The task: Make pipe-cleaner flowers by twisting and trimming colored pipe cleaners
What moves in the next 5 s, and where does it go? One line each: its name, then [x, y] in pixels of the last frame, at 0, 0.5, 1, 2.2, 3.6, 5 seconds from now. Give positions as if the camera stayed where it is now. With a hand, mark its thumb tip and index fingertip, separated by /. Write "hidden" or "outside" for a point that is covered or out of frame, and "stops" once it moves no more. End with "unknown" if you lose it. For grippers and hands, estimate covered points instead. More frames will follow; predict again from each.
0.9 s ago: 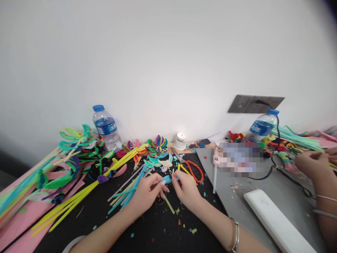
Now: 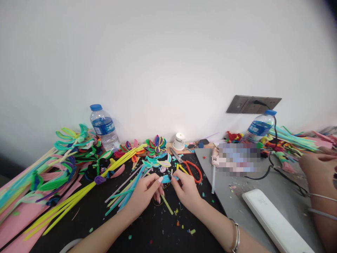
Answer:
small folded blue pipe-cleaner petal: [166, 179] [166, 182] [165, 182] [165, 183] [164, 167] [164, 167]
bunch of blue pipe cleaners: [130, 190] [130, 190] [130, 190] [130, 190] hidden [135, 176]
left hand: [164, 178]/[162, 188] [162, 182]/[155, 197] [160, 183]/[152, 195] [162, 181]/[154, 191] [132, 169]/[135, 164] [136, 166]/[138, 166]
right hand: [173, 177]/[175, 185] [171, 178]/[177, 189] [172, 180]/[176, 189] [169, 179]/[172, 187] [175, 174]/[172, 174] [175, 175]/[173, 182]

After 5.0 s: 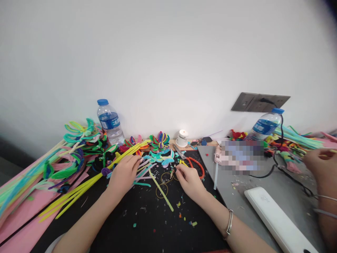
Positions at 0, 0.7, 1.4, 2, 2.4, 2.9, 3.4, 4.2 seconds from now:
bunch of blue pipe cleaners: [140, 169] [164, 178] [157, 201] [157, 208] [146, 218] [148, 220] [150, 219] [146, 216]
left hand: [141, 160]/[143, 160] [157, 182]/[164, 175] [168, 186]/[170, 194] [169, 190]/[170, 198] [169, 190]/[165, 201] [170, 192]/[167, 203] [171, 195]/[168, 201] [171, 194]/[168, 206]
right hand: [178, 170]/[176, 177] [171, 179]/[170, 180] [173, 175]/[174, 179] [173, 176]/[176, 183] [169, 183]/[172, 188] [167, 183]/[171, 188] [168, 186]/[170, 192] [166, 183]/[174, 191]

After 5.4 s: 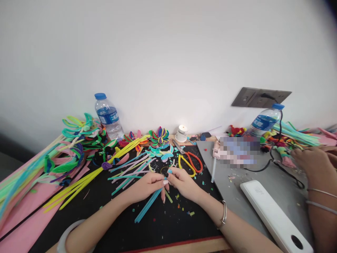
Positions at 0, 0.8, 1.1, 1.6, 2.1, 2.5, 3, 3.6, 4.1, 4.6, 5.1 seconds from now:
bunch of blue pipe cleaners: [151, 202] [155, 212] [155, 214] [159, 207] [159, 200] [158, 205] [160, 207] [158, 208] [153, 210] [153, 207] [154, 204]
left hand: [169, 181]/[168, 192] [172, 188]/[161, 198] [172, 192]/[157, 198] [170, 184]/[163, 191] [168, 180]/[162, 186] [168, 184]/[162, 191] [173, 190]/[167, 197] [173, 190]/[170, 198] [171, 186]/[167, 197] stops
right hand: [166, 175]/[171, 185] [166, 176]/[173, 184] [166, 176]/[174, 182] [169, 171]/[176, 180] [170, 168]/[176, 178] [169, 171]/[176, 180] [170, 171]/[179, 179] [170, 171]/[179, 178] [168, 174]/[177, 182] [169, 174]/[176, 182] [171, 169]/[179, 178]

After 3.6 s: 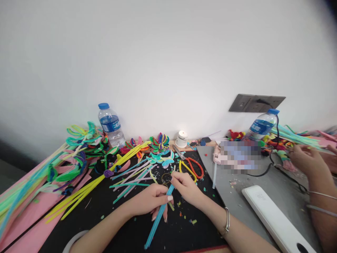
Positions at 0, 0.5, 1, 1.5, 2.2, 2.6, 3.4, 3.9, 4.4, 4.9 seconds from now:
bunch of blue pipe cleaners: [160, 215] [154, 218] [155, 215] [156, 212] [159, 212] [161, 213] [159, 212] [159, 216] [154, 218] [148, 202]
left hand: [174, 197]/[171, 205] [172, 192]/[168, 204] [172, 192]/[167, 205] [171, 191]/[167, 204] [172, 193]/[165, 202] [173, 193]/[168, 203] [172, 189]/[171, 199] [172, 195]/[160, 203] [171, 187]/[168, 196] [161, 173]/[164, 178]
right hand: [171, 177]/[180, 184] [170, 181]/[178, 188] [170, 180]/[177, 189] [172, 175]/[180, 184] [169, 178]/[176, 185] [170, 177]/[177, 186] [170, 176]/[175, 183] [171, 177]/[180, 184] [170, 181]/[176, 190] [190, 171]/[190, 163]

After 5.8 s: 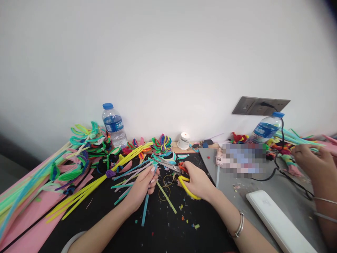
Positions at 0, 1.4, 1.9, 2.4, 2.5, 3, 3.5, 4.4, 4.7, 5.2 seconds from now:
bunch of blue pipe cleaners: [147, 197] [140, 200] [140, 200] [138, 200] [137, 200] [138, 200] [138, 201] [168, 193] [171, 198] [171, 198]
scissors with red and yellow handles: [181, 173] [178, 175] [178, 175] [177, 175] [177, 175] [177, 177] [188, 166] [192, 167] stops
short blue pipe cleaner: hidden hidden hidden hidden hidden hidden hidden hidden [182, 188] [161, 182]
left hand: [158, 167]/[160, 174] [158, 169]/[158, 178] [158, 169]/[158, 177] [155, 171]/[153, 183] [155, 171]/[153, 184] [156, 171]/[159, 179] [156, 168]/[158, 177] [161, 171]/[160, 179] [157, 172]/[156, 161] [162, 175]/[165, 170]
right hand: [179, 179]/[184, 173] [178, 184]/[179, 175] [178, 184]/[181, 176] [177, 184]/[182, 179] [177, 184]/[182, 179] [181, 183]/[182, 180] [189, 168]/[193, 171] [174, 186]/[174, 193] [174, 175]/[175, 182] [169, 188]/[170, 184]

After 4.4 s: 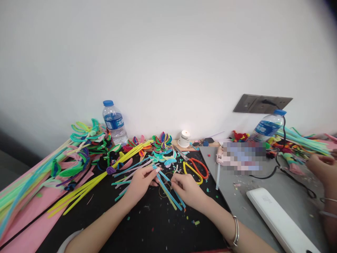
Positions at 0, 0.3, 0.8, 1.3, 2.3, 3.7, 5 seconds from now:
bunch of blue pipe cleaners: [169, 190] [171, 194] [171, 194] [171, 194] [171, 194] [168, 190] [164, 169]
short blue pipe cleaner: hidden [182, 185] [162, 180] [166, 190] [167, 177] [147, 164] [147, 167]
left hand: [161, 169]/[161, 177] [158, 169]/[157, 159] [162, 172]/[165, 168] [168, 178]/[168, 190] [168, 183]/[170, 171] [151, 163]/[156, 168] [145, 159]/[154, 154]
right hand: [174, 184]/[175, 190] [175, 172]/[176, 179] [169, 185]/[170, 182] [171, 180]/[173, 180] [177, 170]/[182, 173] [173, 192]/[174, 191] [178, 174]/[172, 173]

